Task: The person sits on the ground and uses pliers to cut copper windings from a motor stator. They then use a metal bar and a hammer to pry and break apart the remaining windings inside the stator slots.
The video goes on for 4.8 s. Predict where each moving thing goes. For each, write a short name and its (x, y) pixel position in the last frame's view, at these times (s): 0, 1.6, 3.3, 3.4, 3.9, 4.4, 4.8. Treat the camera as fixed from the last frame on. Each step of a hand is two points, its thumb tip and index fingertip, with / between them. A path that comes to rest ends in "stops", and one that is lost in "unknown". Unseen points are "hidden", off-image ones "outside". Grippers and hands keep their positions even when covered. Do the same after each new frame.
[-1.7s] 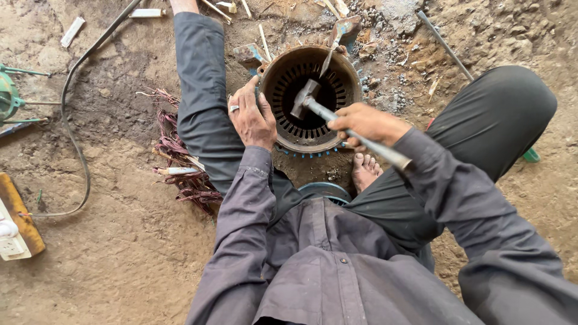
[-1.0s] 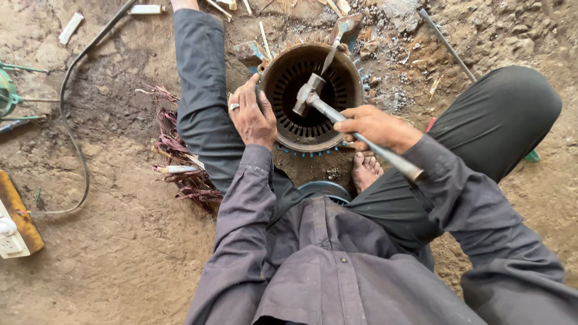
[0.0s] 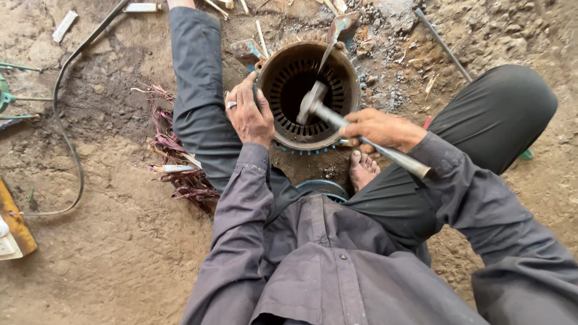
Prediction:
hammer with metal handle: (349, 128) (341, 117) (352, 142) (350, 143) (375, 151) (340, 114) (344, 111)
flat pointed metal bar: (326, 54) (326, 54) (326, 54) (326, 54) (326, 54) (304, 77) hidden
left hand: (260, 90)/(252, 73) (260, 92)/(252, 76) outside outside (301, 81)/(288, 50) (325, 67)/(323, 57) (326, 65)/(322, 60)
right hand: (341, 131)/(341, 137) (331, 117)/(333, 124) (346, 147)/(344, 148) (346, 148)/(344, 148) (373, 170)/(364, 150) (343, 130)/(334, 143) (341, 132)/(335, 140)

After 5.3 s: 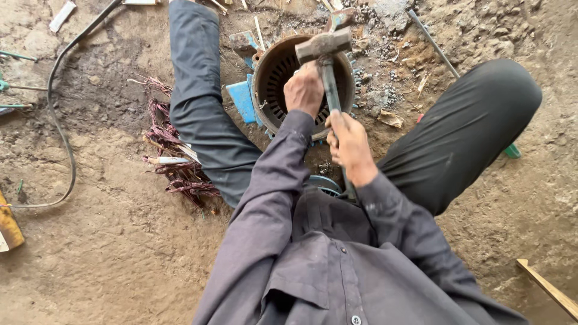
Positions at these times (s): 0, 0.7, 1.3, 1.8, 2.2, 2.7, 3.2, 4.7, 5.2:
hammer with metal handle: (334, 104) (338, 98) (407, 74) (407, 80) (405, 83) (402, 84) (402, 85) (413, 89) (411, 79)
flat pointed metal bar: hidden hidden (316, 39) (304, 99) (279, 95) (296, 79) (302, 72) (351, 90) (300, 39)
left hand: (318, 61)/(316, 56) (286, 106)/(281, 88) (322, 43)/(337, 52) (310, 106)/(302, 103) (269, 121)/(263, 112) (292, 87)/(288, 76) (299, 78)/(294, 68) (374, 106)/(379, 90) (308, 41)/(305, 33)
right hand: (335, 115)/(327, 129) (339, 106)/(330, 122) (413, 76)/(395, 94) (415, 79)/(394, 95) (413, 78)/(393, 95) (409, 79)/(391, 96) (407, 80)/(389, 98) (423, 82)/(401, 99) (420, 77)/(398, 94)

